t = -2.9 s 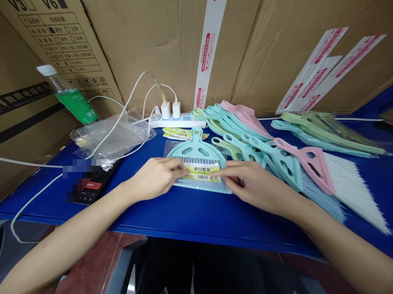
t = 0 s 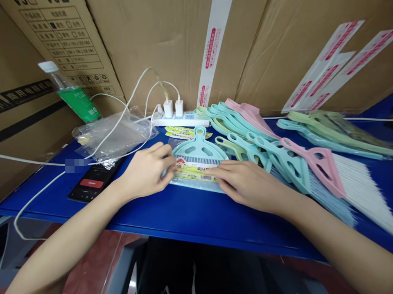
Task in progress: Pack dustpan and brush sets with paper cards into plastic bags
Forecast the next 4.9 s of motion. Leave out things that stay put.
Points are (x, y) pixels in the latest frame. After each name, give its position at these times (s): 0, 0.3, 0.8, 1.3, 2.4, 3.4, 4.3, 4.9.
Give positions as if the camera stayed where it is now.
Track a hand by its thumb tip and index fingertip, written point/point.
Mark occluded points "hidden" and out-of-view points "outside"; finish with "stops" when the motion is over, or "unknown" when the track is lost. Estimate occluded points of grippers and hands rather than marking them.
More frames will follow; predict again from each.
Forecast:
left hand: (173, 166)/(172, 169) (180, 181)/(193, 181) (171, 181)/(191, 182) (169, 179)/(192, 180) (166, 159)/(171, 164) (169, 167)/(166, 161) (168, 169)/(165, 164) (164, 164)/(164, 165)
right hand: (219, 176)/(202, 177) (218, 178)/(195, 174) (231, 175)/(215, 181) (240, 176)/(226, 181) (238, 163)/(232, 169) (227, 170)/(222, 163) (232, 169)/(221, 162) (227, 163)/(221, 162)

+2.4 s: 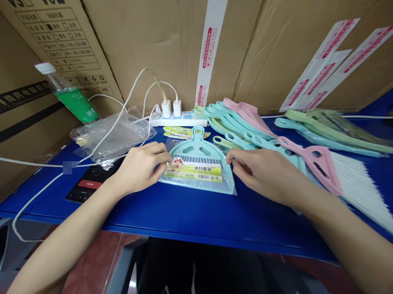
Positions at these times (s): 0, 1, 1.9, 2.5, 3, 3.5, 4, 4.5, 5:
left hand: (164, 159)/(169, 164) (167, 167)/(164, 161) (166, 169)/(162, 164) (162, 165)/(162, 165) (174, 161)/(172, 167) (177, 169)/(176, 170) (182, 172)/(182, 173) (171, 164)/(166, 173) (170, 161)/(172, 165)
right hand: (235, 162)/(230, 168) (225, 169)/(220, 163) (230, 168)/(219, 162) (224, 163)/(219, 161) (224, 161)/(216, 164) (220, 173)/(208, 180) (216, 177)/(198, 180) (218, 178)/(198, 182) (216, 174)/(198, 179)

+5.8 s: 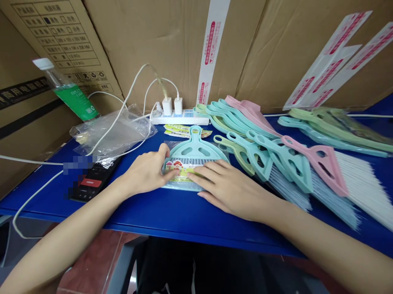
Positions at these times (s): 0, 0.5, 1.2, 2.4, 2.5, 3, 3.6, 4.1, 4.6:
left hand: (177, 170)/(169, 161) (170, 169)/(165, 163) (168, 170)/(165, 162) (159, 151)/(164, 147) (161, 153)/(167, 151) (169, 161)/(165, 159) (165, 166)/(166, 163) (171, 170)/(165, 168) (167, 172)/(165, 168)
right hand: (197, 190)/(187, 177) (201, 189)/(188, 177) (207, 188)/(192, 180) (230, 175)/(227, 185) (229, 178)/(229, 188) (228, 174)/(234, 183) (233, 174)/(227, 173) stops

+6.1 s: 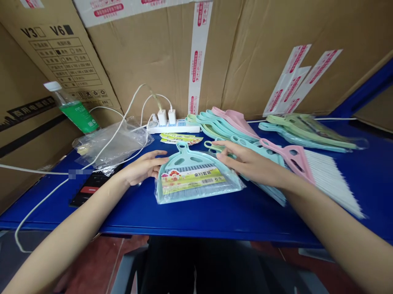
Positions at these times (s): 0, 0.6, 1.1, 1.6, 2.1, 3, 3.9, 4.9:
teal dustpan and brush set with card in clear bag: (192, 172) (194, 156) (190, 149) (193, 152) (192, 151) (189, 149) (195, 146) (190, 149)
left hand: (171, 162)/(170, 154) (168, 162)/(169, 152) (175, 164)/(174, 152) (175, 157)/(172, 161) (176, 159)/(172, 154) (172, 154)/(167, 151) (178, 167)/(173, 160) (177, 160)/(166, 173)
right hand: (213, 153)/(205, 145) (244, 115)/(207, 126) (211, 157)/(198, 143) (215, 155)/(199, 143) (212, 155)/(198, 145) (207, 161)/(195, 148) (216, 153)/(201, 138) (213, 163)/(198, 143)

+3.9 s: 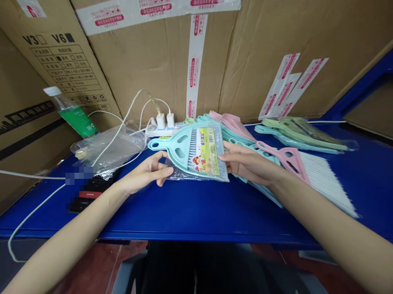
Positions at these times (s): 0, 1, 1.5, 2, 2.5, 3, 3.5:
left hand: (177, 170)/(172, 163) (176, 163)/(166, 176) (178, 165)/(170, 177) (180, 174)/(176, 175) (179, 187)/(184, 169) (181, 182)/(185, 177) (181, 184)/(183, 184)
right hand: (214, 156)/(199, 142) (211, 165)/(197, 146) (210, 170)/(194, 149) (211, 166)/(196, 148) (214, 158)/(201, 145) (217, 155)/(208, 147) (217, 154)/(204, 143)

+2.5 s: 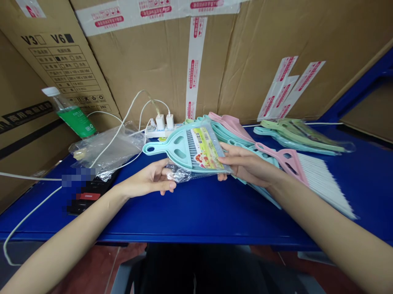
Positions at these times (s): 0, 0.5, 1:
left hand: (179, 188)/(183, 170) (181, 184)/(185, 178) (181, 185)/(182, 185)

